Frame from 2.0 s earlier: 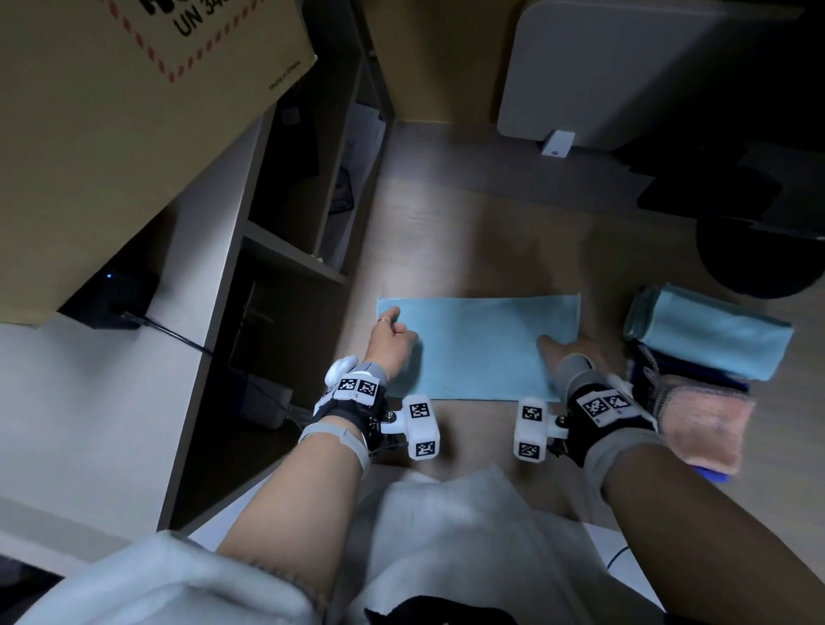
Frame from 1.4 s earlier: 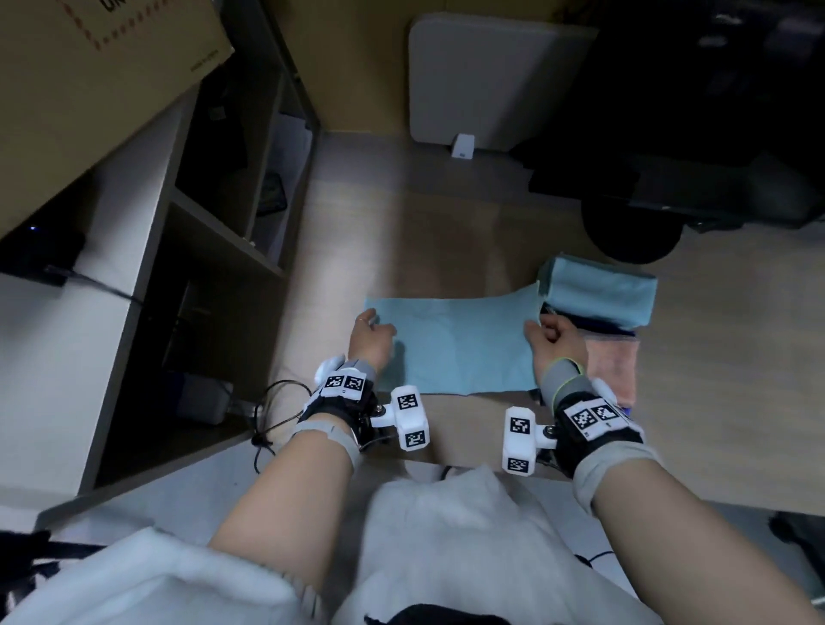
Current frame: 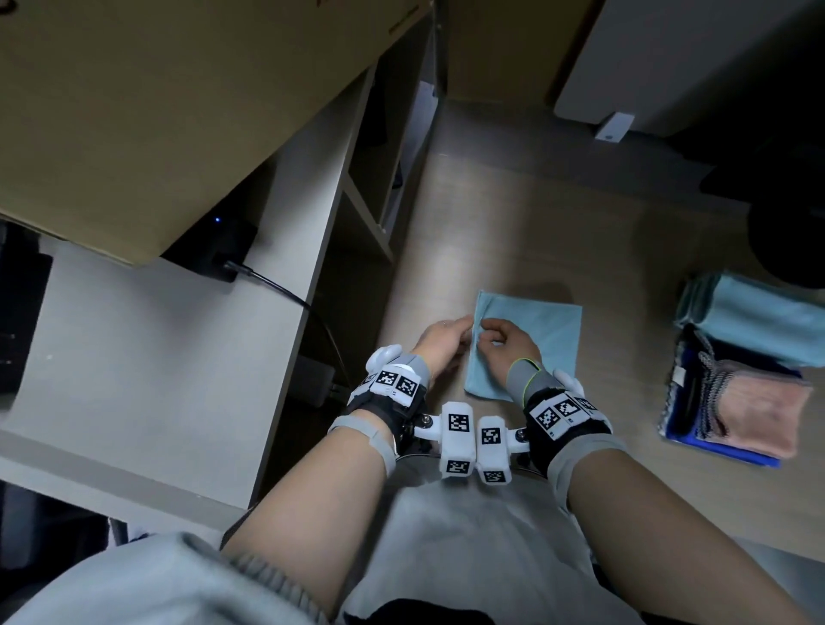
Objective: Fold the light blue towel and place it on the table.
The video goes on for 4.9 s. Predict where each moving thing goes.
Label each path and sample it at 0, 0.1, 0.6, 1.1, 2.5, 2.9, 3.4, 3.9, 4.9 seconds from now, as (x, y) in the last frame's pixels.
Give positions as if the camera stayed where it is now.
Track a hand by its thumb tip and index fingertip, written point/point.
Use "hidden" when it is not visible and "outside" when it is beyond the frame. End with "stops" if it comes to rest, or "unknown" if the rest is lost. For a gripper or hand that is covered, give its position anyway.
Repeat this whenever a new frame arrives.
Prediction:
light blue towel: (528, 343) (529, 345) (527, 350) (528, 357) (555, 377) (555, 385) (641, 390) (751, 390) (774, 316)
left hand: (474, 315)/(476, 335) (470, 318)/(471, 333) (501, 357)/(492, 339) (503, 381)/(480, 388) (539, 379)/(525, 376) (522, 377)/(506, 372) (587, 373)/(575, 358) (712, 380)/(730, 353) (758, 278)/(738, 265)
right hand: (486, 337)/(481, 325) (502, 338)/(491, 328) (572, 384)/(567, 374) (557, 383)/(567, 383) (591, 382)/(586, 392) (595, 388)/(596, 398) (698, 403)/(689, 388) (823, 411)/(803, 366) outside

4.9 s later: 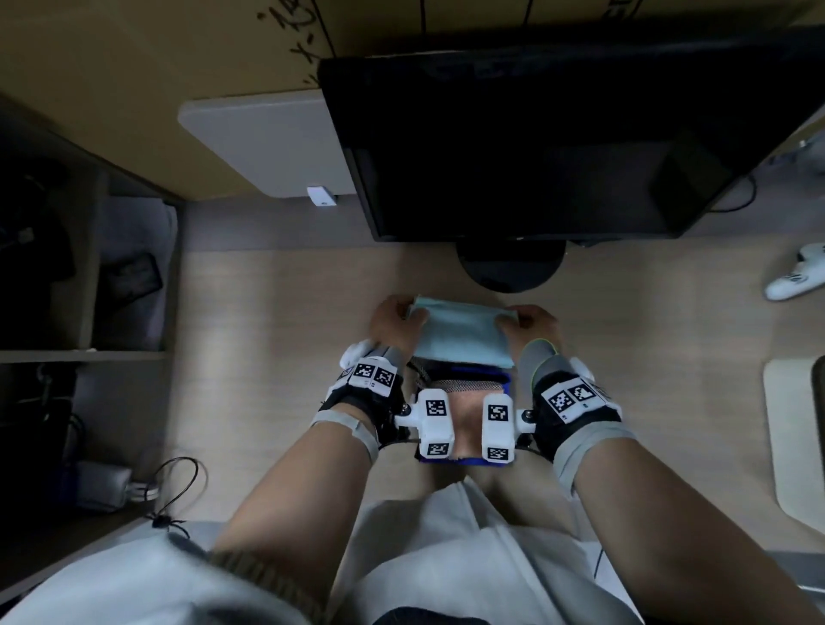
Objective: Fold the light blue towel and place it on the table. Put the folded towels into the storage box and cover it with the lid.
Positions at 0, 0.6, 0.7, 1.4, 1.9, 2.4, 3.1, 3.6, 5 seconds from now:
cream storage box: (799, 438) (799, 438) (799, 438) (799, 438) (799, 438) outside (650, 419) (643, 410) (643, 410)
dark brown lid: (820, 406) (820, 406) (820, 406) (820, 406) (820, 406) outside (615, 387) (667, 378) (796, 447)
left hand: (423, 309)/(416, 298) (447, 321)/(436, 306) (451, 322)/(440, 306) (454, 305)/(469, 299) (672, 360)/(692, 372) outside (597, 408)/(588, 401) (675, 404)/(656, 394) (439, 403)/(411, 405)
right hand: (501, 316)/(506, 311) (506, 315)/(515, 306) (503, 303)/(507, 297) (523, 327)/(527, 312) (770, 375)/(775, 360) outside (708, 426)/(708, 396) (766, 425)/(756, 394) (499, 396)/(503, 379)

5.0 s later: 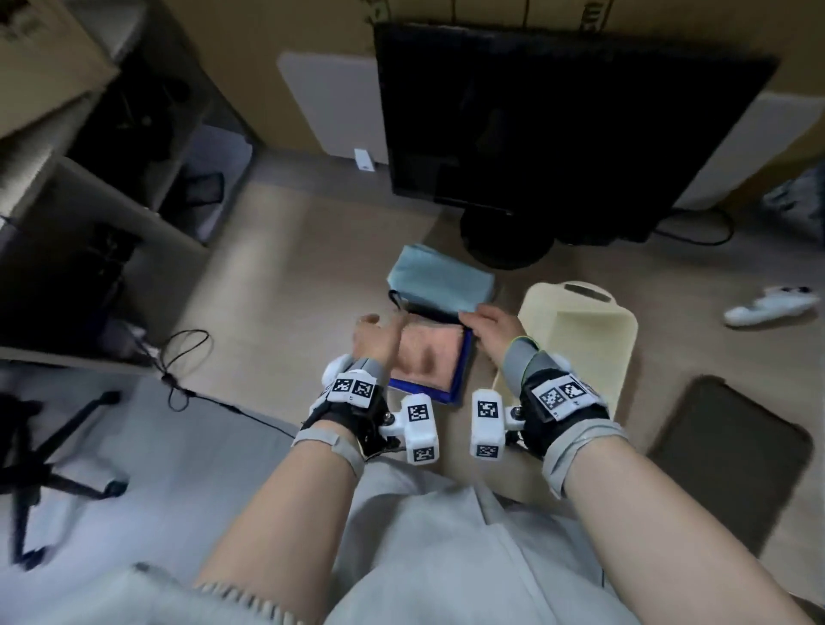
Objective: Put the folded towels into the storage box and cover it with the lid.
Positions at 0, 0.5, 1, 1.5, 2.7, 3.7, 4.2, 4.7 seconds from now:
stack of pink and dark blue cloths: (428, 357) (429, 353) (434, 363) (580, 378) (591, 339) hidden hidden (610, 361)
cream storage box: (576, 348) (576, 348) (576, 348) (576, 348) (576, 348) (626, 402) stops
left hand: (410, 310)/(388, 317) (426, 333)/(408, 348) (429, 334)/(422, 354) (553, 352)/(543, 364) (574, 298)/(566, 300) (550, 341)/(554, 337) unknown
right hand: (461, 317)/(470, 313) (434, 339)/(471, 355) (438, 340)/(459, 353) (591, 359)/(595, 363) (611, 340)/(617, 311) unknown

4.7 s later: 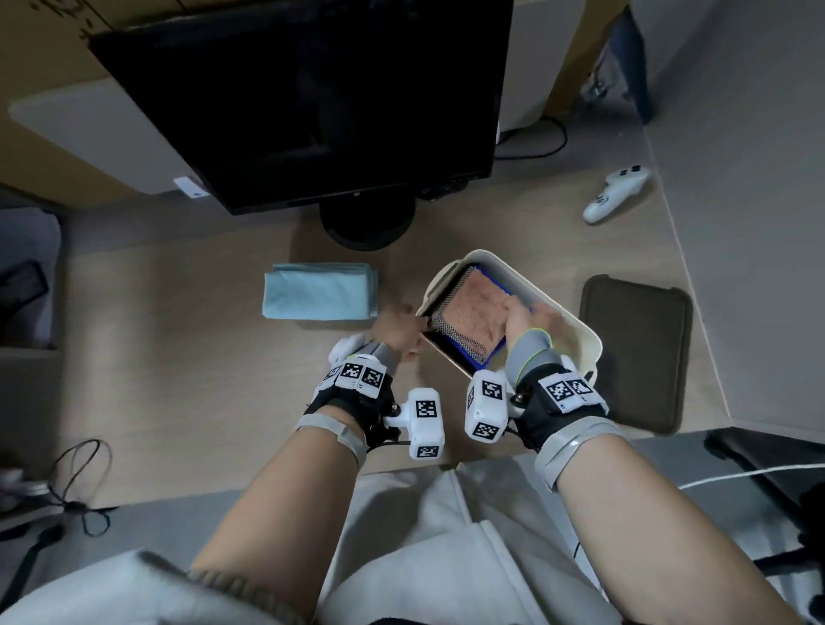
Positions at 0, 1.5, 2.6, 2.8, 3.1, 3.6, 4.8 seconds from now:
light blue towel: (318, 292) (356, 298) (439, 380) (385, 361) (373, 354) (404, 407) (411, 402)
stack of pink and dark blue cloths: (473, 313) (410, 319) stops
cream storage box: (511, 332) (411, 361) stops
left hand: (423, 323)/(417, 315) (321, 297)/(323, 303) (410, 364)/(400, 356) (353, 346)/(347, 337) (341, 339)/(335, 338) (367, 401)/(353, 385) (383, 393)/(354, 390)
right hand: (508, 301)/(517, 302) (362, 282)/(381, 286) (456, 366)/(470, 375) (401, 350)/(417, 352) (395, 343)/(407, 351) (427, 397)/(444, 389) (442, 389)/(478, 386)

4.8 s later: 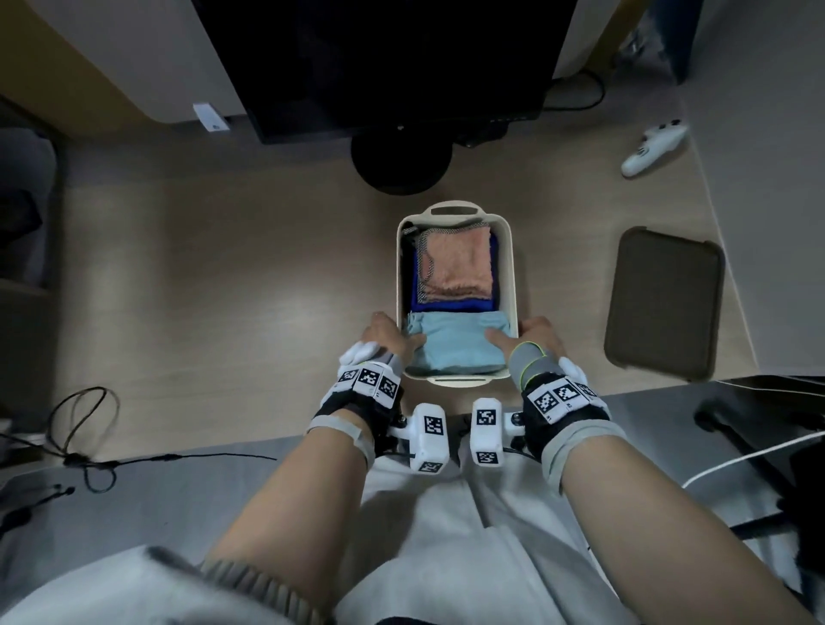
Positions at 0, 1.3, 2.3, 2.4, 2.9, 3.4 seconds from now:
dark brown lid: (665, 303) (665, 303) (522, 247) (473, 259) (456, 292) (457, 297)
left hand: (425, 333)/(393, 332) (621, 271)/(594, 271) (477, 250)/(475, 231) (420, 266)/(416, 245) (394, 288)/(399, 281) (402, 288)/(405, 289)
right hand: (488, 329)/(521, 330) (697, 293)/(701, 284) (583, 283)/(583, 260) (537, 281)/(535, 264) (505, 307)/(506, 280) (516, 303)/(510, 289)

